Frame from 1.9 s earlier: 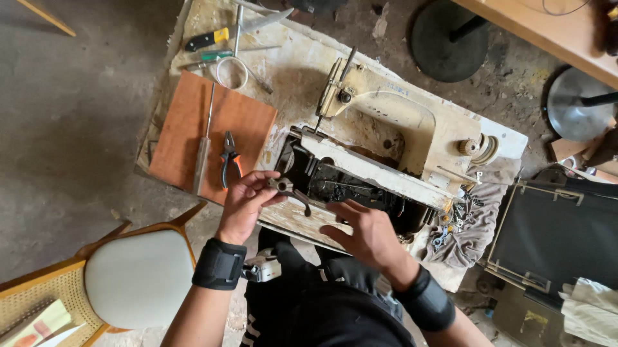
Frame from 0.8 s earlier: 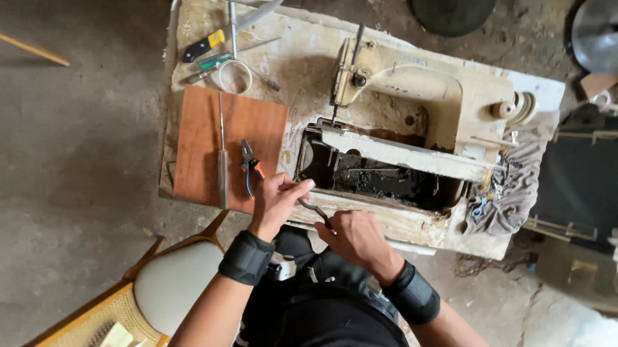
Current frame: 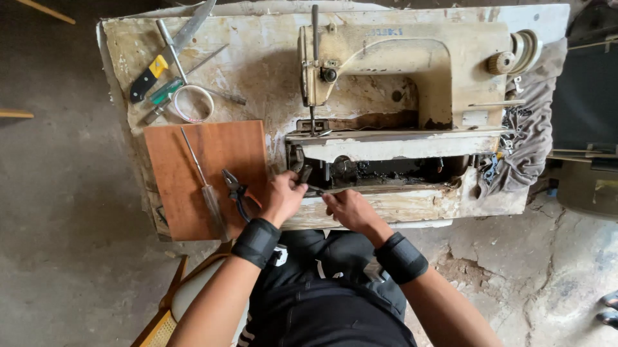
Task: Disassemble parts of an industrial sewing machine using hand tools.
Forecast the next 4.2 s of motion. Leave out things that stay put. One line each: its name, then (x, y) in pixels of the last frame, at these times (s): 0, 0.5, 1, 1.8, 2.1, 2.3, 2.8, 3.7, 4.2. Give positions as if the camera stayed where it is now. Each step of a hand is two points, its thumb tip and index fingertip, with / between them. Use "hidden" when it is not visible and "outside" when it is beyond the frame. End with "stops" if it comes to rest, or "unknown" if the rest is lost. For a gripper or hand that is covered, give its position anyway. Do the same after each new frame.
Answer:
curved metal lever part: (307, 181) (314, 177) (317, 176) (295, 174) (289, 170) hidden hidden hidden (288, 194)
left hand: (304, 185)/(300, 183) (312, 182)/(309, 183) (314, 181)/(307, 177) (293, 178)/(285, 174) (290, 177)/(284, 171) (294, 189)/(287, 180) (290, 196)/(268, 180) (262, 186)/(231, 169) (267, 171)/(281, 177)
right hand: (323, 194)/(329, 212) (339, 176)/(345, 198) (337, 175)/(342, 198) (303, 183)/(312, 200) (298, 182)/(304, 202) (301, 190)/(309, 203) (296, 175)/(303, 192) (268, 180)/(281, 201) (306, 201)/(315, 219)

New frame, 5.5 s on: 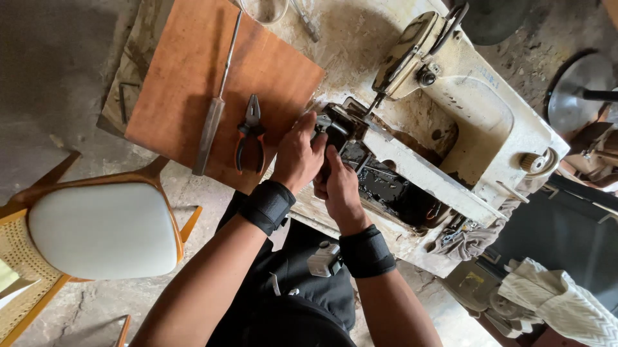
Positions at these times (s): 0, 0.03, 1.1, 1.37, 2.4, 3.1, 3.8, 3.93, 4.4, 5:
left hand: (324, 135)/(313, 113) (325, 135)/(313, 112) (332, 142)/(330, 112) (333, 142)/(331, 116) (303, 160)/(295, 124) (306, 149)/(305, 123) (306, 149)/(311, 132) (306, 154)/(309, 140) (305, 159)/(312, 138) (301, 154)/(309, 141)
right hand: (334, 149)/(324, 170) (333, 148)/(324, 169) (312, 160)/(306, 155) (320, 163)/(312, 161) (314, 178)/(306, 177) (307, 170)/(300, 175) (299, 177)/(295, 176) (307, 183)/(300, 181) (307, 180)/(307, 180) (305, 178)/(306, 178)

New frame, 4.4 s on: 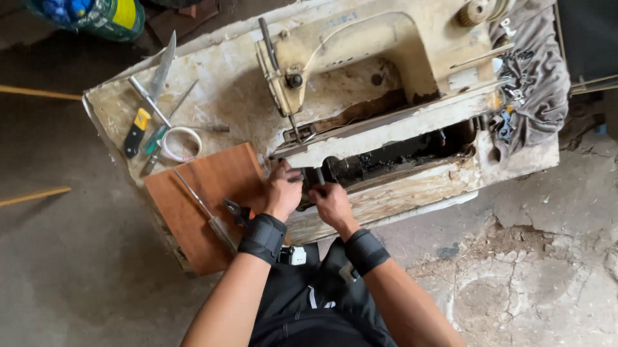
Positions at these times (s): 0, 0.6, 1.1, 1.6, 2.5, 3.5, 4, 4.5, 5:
curved metal lever part: (296, 179) (295, 178) (296, 176) (294, 176) hidden (308, 191) (317, 214) (295, 265) (180, 215)
left hand: (298, 179)/(289, 162) (293, 179)/(291, 165) (295, 177)/(290, 169) (298, 177)/(290, 177) (296, 181)/(293, 172) (314, 195)/(304, 178) (324, 214)/(314, 199) (307, 255)/(299, 253) (191, 217)/(192, 219)
right hand: (311, 192)/(314, 190) (308, 192)/(312, 190) (311, 193)/(310, 186) (303, 185)/(303, 180) (291, 189)/(292, 171) (349, 201)/(340, 168) (351, 208)/(348, 203) (306, 243)/(307, 239) (258, 247)/(262, 231)

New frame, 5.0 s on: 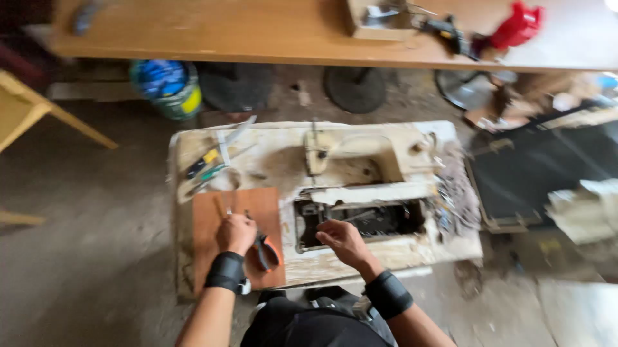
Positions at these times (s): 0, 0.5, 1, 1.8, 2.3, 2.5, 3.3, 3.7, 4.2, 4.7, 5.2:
long brown-handled screwdriver: (229, 209) (229, 209) (195, 209) outside outside outside outside outside outside (601, 158) (550, 149)
cream industrial sewing machine head: (367, 162) (367, 162) (367, 162) (367, 162) (367, 162) (367, 162) (367, 162) (367, 162) (367, 162) (383, 168) (364, 171)
left hand: (251, 222)/(248, 225) (242, 213)/(234, 213) (219, 221)/(217, 220) (354, 199)/(353, 198) (379, 214)/(375, 207) (372, 223)/(367, 215) (385, 240)/(376, 230) (373, 245)/(362, 235) (373, 222)/(365, 213) (338, 153)/(322, 143) (319, 127)/(314, 138)
right hand: (317, 234)/(317, 229) (330, 226)/(331, 223) (325, 214)/(326, 211) (373, 227)/(377, 211) (490, 233)/(490, 227) (494, 233)/(496, 225) (498, 227)/(497, 216) (533, 219)/(533, 214) (567, 204)/(565, 197) (533, 185)/(530, 181) (522, 191)/(519, 187)

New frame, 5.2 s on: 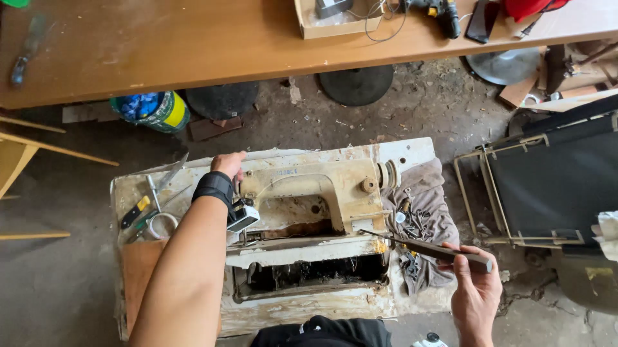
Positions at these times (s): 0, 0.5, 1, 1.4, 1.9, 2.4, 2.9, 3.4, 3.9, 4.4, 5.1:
long brown-handled screwdriver: (421, 247) (422, 244) (436, 270) (440, 300) (441, 311) (443, 307) (439, 300) (444, 299) (446, 225) (472, 238) (425, 254)
cream industrial sewing machine head: (309, 195) (303, 188) (305, 197) (306, 225) (308, 240) (313, 251) (309, 249) (314, 245) (308, 235) (305, 236) (316, 241)
left hand: (245, 152)/(242, 164) (241, 164)/(243, 173) (224, 168)/(228, 179) (219, 203)/(223, 217) (217, 227)/(224, 238) (220, 252)/(228, 260) (221, 255)/(229, 262) (226, 253)/(234, 259) (224, 243)/(230, 253) (221, 243)/(228, 252) (226, 244)/(233, 254)
right hand: (462, 256)/(464, 248) (462, 257)/(464, 247) (482, 274)/(481, 265) (487, 303)/(484, 291) (488, 313)/(485, 302) (486, 310)/(485, 299) (481, 300)/(479, 291) (433, 254)/(431, 253) (437, 215)/(430, 226) (501, 238)/(486, 240) (422, 282)/(432, 273)

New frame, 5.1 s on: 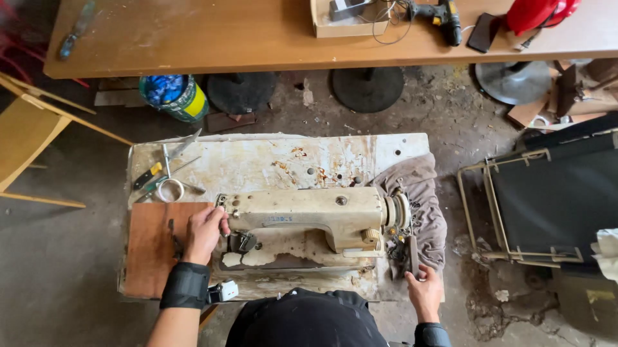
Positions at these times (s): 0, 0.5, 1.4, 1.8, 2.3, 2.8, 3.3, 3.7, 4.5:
cream industrial sewing machine head: (304, 216) (303, 218) (306, 213) (305, 215) (303, 230) (306, 213) (303, 217) stops
left hand: (221, 208)/(227, 218) (221, 209)/(227, 221) (229, 211)/(235, 228) (226, 220)/(230, 242) unknown
right hand: (407, 272)/(419, 265) (407, 267)/(420, 266) (405, 190)/(392, 196) (398, 193)/(388, 201) (393, 203)/(390, 203) (397, 199)/(388, 200) (393, 193)/(388, 195) (388, 229)/(392, 197) (380, 214)/(392, 194)

